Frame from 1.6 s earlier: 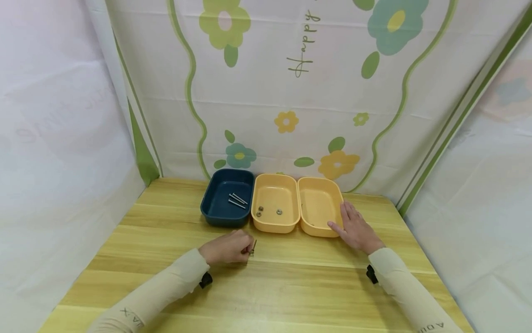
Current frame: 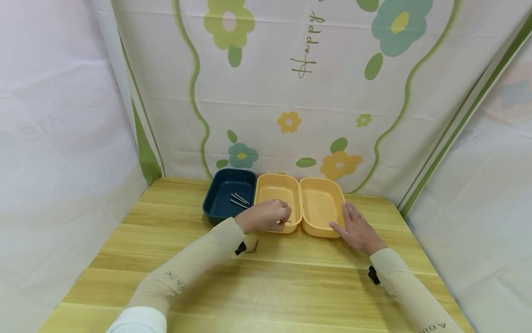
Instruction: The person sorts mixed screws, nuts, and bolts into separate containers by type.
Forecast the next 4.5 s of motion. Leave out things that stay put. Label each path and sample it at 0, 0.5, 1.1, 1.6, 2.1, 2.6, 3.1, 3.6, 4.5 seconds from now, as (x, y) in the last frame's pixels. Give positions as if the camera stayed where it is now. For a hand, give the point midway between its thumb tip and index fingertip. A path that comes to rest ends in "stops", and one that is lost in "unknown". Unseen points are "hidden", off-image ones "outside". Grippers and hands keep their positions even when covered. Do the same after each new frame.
small dark screw: (288, 222) (306, 215) (316, 206) (310, 206) (303, 205) stops
left hand: (283, 224) (302, 217) (315, 209) (305, 202) (284, 213) (259, 234) (251, 250) (248, 257) (250, 256)

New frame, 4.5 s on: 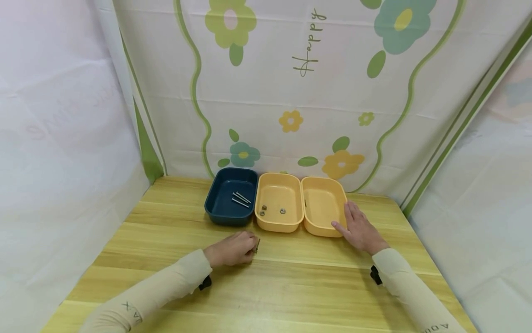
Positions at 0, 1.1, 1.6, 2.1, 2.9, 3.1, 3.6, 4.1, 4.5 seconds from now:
small dark screw: (253, 251) (268, 228) (288, 217) (308, 209) stops
left hand: (251, 255) (265, 231) (285, 220) (306, 212) (315, 209) (308, 208) (292, 219) (274, 235) (264, 240)

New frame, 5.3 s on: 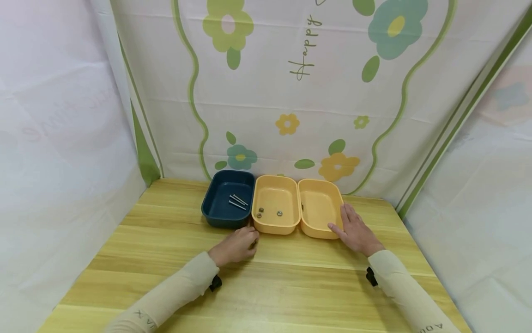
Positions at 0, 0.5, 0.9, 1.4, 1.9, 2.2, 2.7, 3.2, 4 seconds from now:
small dark screw: (254, 245) (257, 247) (259, 244) (267, 235) (284, 225) (297, 221) (309, 215) (313, 209) (307, 215)
left hand: (255, 250) (254, 253) (256, 248) (263, 237) (282, 228) (294, 223) (306, 217) (310, 212) (301, 207)

